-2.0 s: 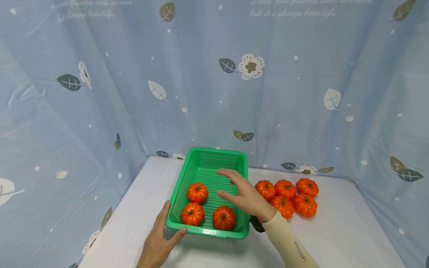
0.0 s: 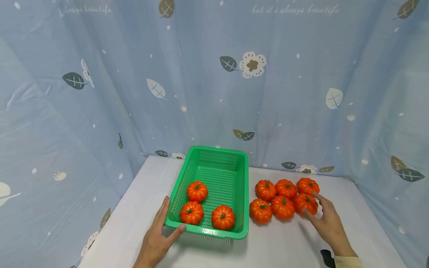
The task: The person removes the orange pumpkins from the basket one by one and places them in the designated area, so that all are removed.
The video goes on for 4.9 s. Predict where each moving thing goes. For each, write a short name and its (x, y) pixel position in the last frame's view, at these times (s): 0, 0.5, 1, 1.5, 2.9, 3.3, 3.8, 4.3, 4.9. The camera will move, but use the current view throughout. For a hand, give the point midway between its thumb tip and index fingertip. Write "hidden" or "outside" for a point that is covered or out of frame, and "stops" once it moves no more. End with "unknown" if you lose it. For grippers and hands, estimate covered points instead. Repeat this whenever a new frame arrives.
small orange pumpkin: (306, 205) (305, 204) (305, 204) (305, 204) (310, 201) (306, 197) (290, 193) (273, 191) (256, 189)
right hand: (309, 204) (308, 204) (307, 205) (308, 205) (314, 203) (309, 199) (293, 194) (276, 192) (256, 191)

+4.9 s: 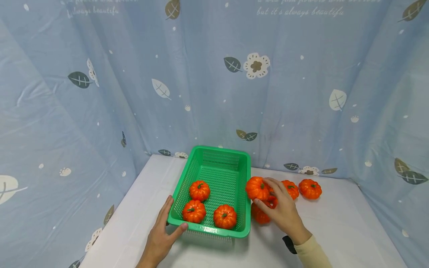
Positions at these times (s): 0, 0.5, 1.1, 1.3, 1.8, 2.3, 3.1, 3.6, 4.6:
small orange pumpkin: (258, 189) (247, 187) (237, 187) (234, 189) (231, 190) (229, 192) stops
right hand: (258, 191) (247, 189) (236, 190) (233, 191) (228, 190) (224, 193) stops

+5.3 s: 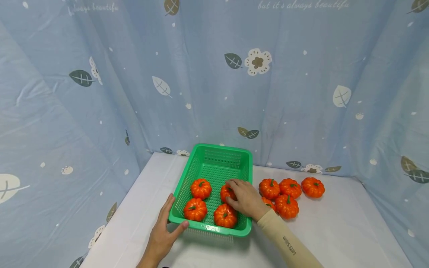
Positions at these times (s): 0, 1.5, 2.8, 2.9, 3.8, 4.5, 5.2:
right hand: (225, 191) (258, 207) (263, 210) (262, 210) (261, 214) (261, 213) (265, 206)

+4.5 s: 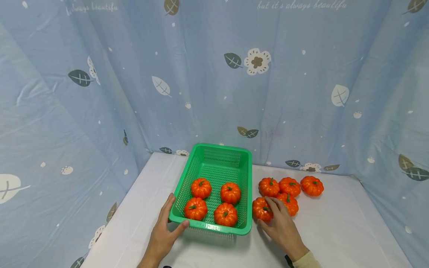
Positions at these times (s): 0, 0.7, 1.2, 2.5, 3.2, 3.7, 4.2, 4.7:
small orange pumpkin: (263, 208) (266, 202) (266, 195) (243, 178) (228, 161) (218, 155) (213, 154) (208, 159)
right hand: (261, 212) (265, 205) (265, 198) (244, 185) (227, 166) (216, 156) (210, 154) (204, 159)

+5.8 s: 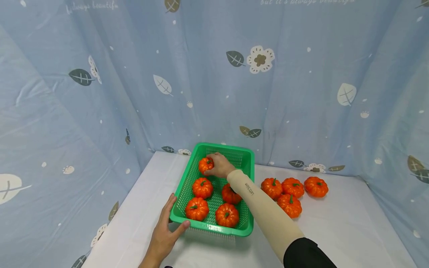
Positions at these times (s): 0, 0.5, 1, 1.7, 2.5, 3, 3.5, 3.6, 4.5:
right hand: (203, 166) (202, 168) (203, 168) (204, 167) (204, 163) (206, 169) (214, 177) (216, 179) (248, 195)

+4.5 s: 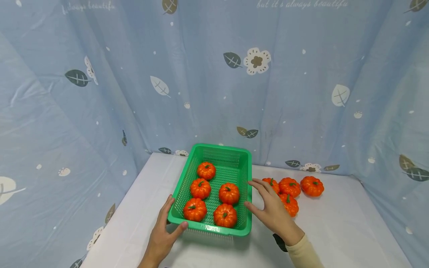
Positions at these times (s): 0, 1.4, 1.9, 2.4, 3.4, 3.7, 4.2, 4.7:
small orange pumpkin: (289, 205) (286, 205) (286, 205) (286, 205) (286, 205) (287, 203) (288, 198) (283, 194)
right hand: (246, 195) (288, 204) (287, 205) (286, 205) (287, 206) (288, 205) (289, 199) (284, 197)

